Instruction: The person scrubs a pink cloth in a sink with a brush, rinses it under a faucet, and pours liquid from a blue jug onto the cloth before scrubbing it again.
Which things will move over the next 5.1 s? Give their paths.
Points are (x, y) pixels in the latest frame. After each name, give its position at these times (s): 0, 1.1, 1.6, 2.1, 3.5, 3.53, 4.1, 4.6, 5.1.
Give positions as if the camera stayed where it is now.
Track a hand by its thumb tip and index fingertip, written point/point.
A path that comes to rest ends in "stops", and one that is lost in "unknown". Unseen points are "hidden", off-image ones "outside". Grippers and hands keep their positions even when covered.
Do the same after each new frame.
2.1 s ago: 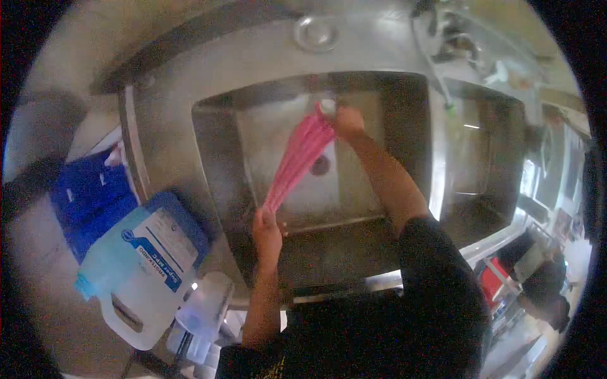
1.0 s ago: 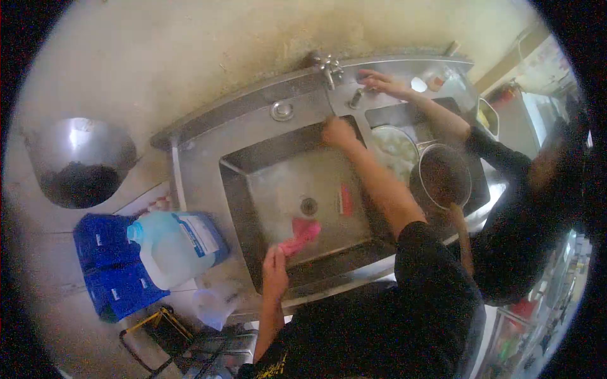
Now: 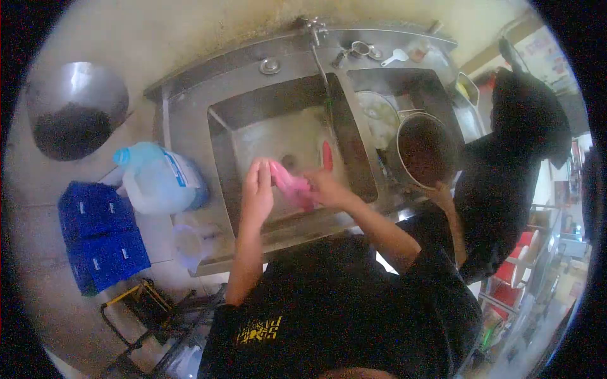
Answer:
pink cloth: (293, 187) (301, 127) (301, 125) (300, 127) (296, 119) (296, 119) (293, 138) (287, 119) (294, 118)
flexible faucet hose with green nozzle: (322, 74) (311, 72) (307, 71) (305, 73) (308, 78) stops
left hand: (265, 163)/(275, 165) (297, 113)/(306, 119) (293, 113)/(300, 116) (294, 116)/(303, 119) (307, 127)/(302, 119) (305, 126)/(300, 118) (298, 118)/(303, 122) (290, 114)/(299, 117) (298, 113)/(303, 116)
right hand: (303, 193)/(300, 180) (305, 98)/(310, 100) (295, 98)/(301, 104) (293, 99)/(299, 105) (298, 99)/(299, 102) (298, 99)/(299, 102) (294, 104)/(299, 107) stops

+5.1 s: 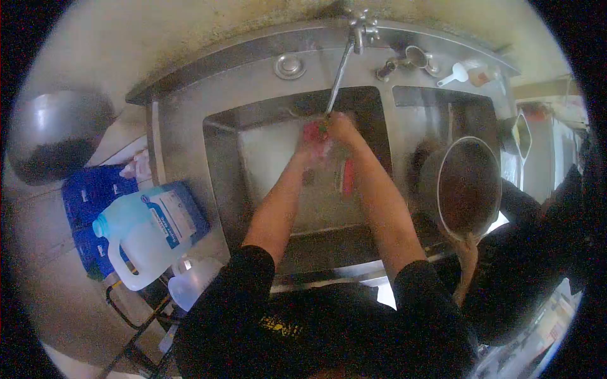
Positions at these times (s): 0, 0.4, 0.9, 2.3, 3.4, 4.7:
pink cloth: (316, 135) (324, 150) (324, 145) (329, 154) (330, 151) (299, 199)
flexible faucet hose with green nozzle: (337, 82) (337, 82) (337, 81) (337, 82) (338, 83) (375, 93)
left hand: (321, 131)/(327, 134) (323, 131)/(327, 135) (324, 130)/(324, 129) (319, 128)/(323, 128) (320, 129)/(330, 130) (289, 187)/(292, 180)
right hand: (319, 122)/(324, 118) (316, 126)/(322, 120) (319, 119)/(327, 119) (318, 123)/(321, 119) (322, 120)/(329, 123) (378, 143)/(383, 138)

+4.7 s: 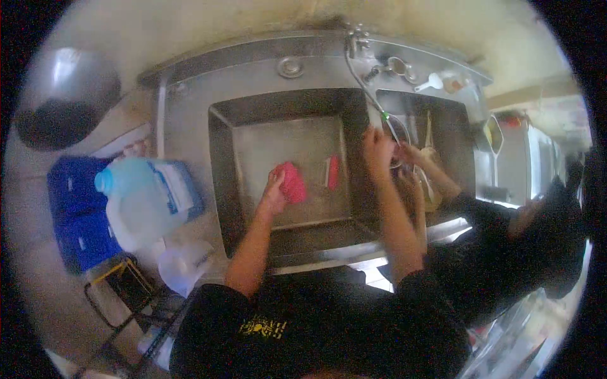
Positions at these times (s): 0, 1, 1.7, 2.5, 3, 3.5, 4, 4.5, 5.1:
pink cloth: (291, 183) (285, 194) (300, 186) (300, 201) (285, 204) (283, 202) (285, 207) (281, 235) (288, 210)
left hand: (283, 170)/(285, 166) (244, 192)/(253, 187) (280, 182)/(293, 174) (300, 210)/(302, 206) (281, 223)/(278, 213) (294, 215)/(292, 204) (264, 190)/(287, 188) (279, 217)/(296, 215) (286, 216)/(280, 213)
right hand: (363, 131)/(367, 129) (318, 182)/(319, 184) (297, 185)/(291, 179) (311, 169)/(311, 169) (291, 211)/(283, 198) (291, 202)/(295, 205) (279, 217)/(273, 206) (285, 231)/(270, 221) (290, 211)/(293, 204)

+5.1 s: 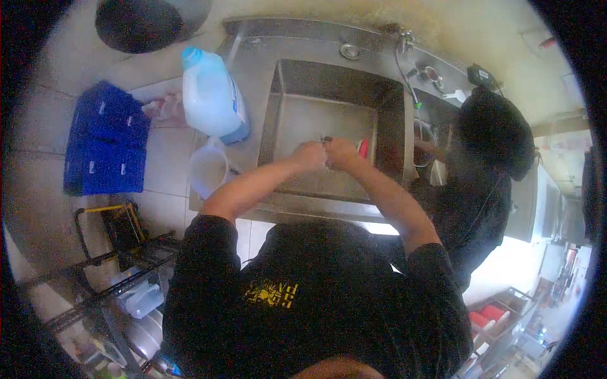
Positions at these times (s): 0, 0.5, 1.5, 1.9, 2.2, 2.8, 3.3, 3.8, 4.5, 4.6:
pink cloth: (328, 150) (335, 136) (317, 156) (323, 153) (355, 127) (369, 115) (370, 116) (363, 111) (366, 107) (369, 109)
left hand: (321, 163)/(315, 160) (332, 134)/(330, 129) (324, 154)/(322, 153) (324, 139)/(328, 146) (351, 117)/(354, 119) (366, 104)/(361, 106) (379, 100)/(377, 99) (356, 100)/(356, 102) (354, 94)/(358, 100) (363, 92)/(367, 97)
right hand: (326, 158)/(329, 155) (327, 145)/(329, 142) (403, 35)/(404, 33) (406, 45)/(412, 40) (365, 110)/(366, 110) (377, 112)/(374, 112) (374, 117)/(383, 118) (381, 110)/(375, 113) (380, 101)/(379, 106) (383, 107)/(374, 106)

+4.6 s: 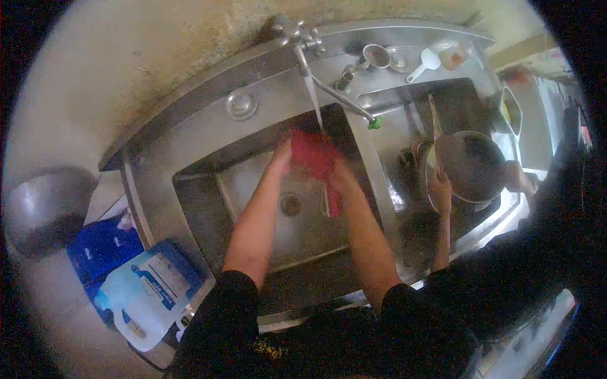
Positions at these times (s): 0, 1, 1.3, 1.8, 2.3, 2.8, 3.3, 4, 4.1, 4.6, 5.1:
pink cloth: (313, 153) (316, 156) (319, 160) (307, 168) (301, 165) (318, 139) (317, 144) (327, 161) (314, 163) (270, 263) (276, 307)
left hand: (294, 133)/(303, 135) (323, 131)/(321, 133) (327, 131)/(319, 137) (313, 178)/(305, 155) (288, 135)/(299, 139) (316, 132)/(322, 134) (309, 133)/(317, 138) (318, 132)/(325, 133) (306, 135)/(315, 136) (285, 269)/(291, 240) (272, 295)/(304, 290)
right hand: (329, 145)/(318, 144) (330, 133)/(316, 134) (326, 151)/(323, 150) (314, 162)/(303, 155) (308, 164)/(304, 165) (334, 121)/(331, 124) (343, 124)/(334, 130) (333, 162)/(330, 173) (335, 163)/(330, 173) (283, 259)/(258, 235) (278, 297)/(271, 293)

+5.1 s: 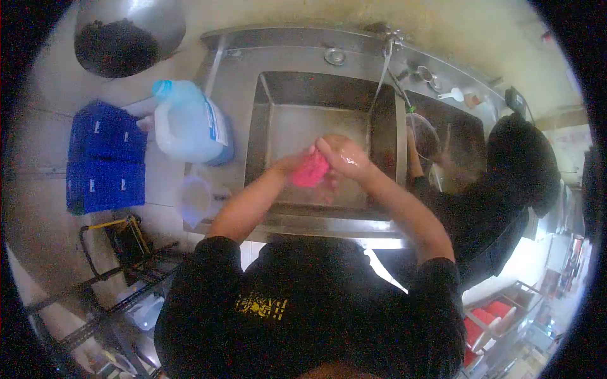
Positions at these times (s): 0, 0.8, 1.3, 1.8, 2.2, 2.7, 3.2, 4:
pink cloth: (311, 170) (307, 149) (298, 188) (306, 179) (311, 172) (317, 165) (320, 164) (330, 153)
left hand: (317, 154)/(336, 171) (295, 131)/(313, 132) (301, 181)/(311, 189) (309, 164)/(307, 158) (303, 123)/(302, 120) (314, 164)/(313, 158) (287, 137)/(293, 137) (338, 134)/(332, 132)
right hand: (323, 155)/(321, 146) (307, 143)/(304, 135) (300, 176)/(286, 161) (309, 160)/(313, 154) (305, 138)/(304, 131) (320, 164)/(318, 161) (351, 167)/(349, 159) (322, 170)/(331, 151)

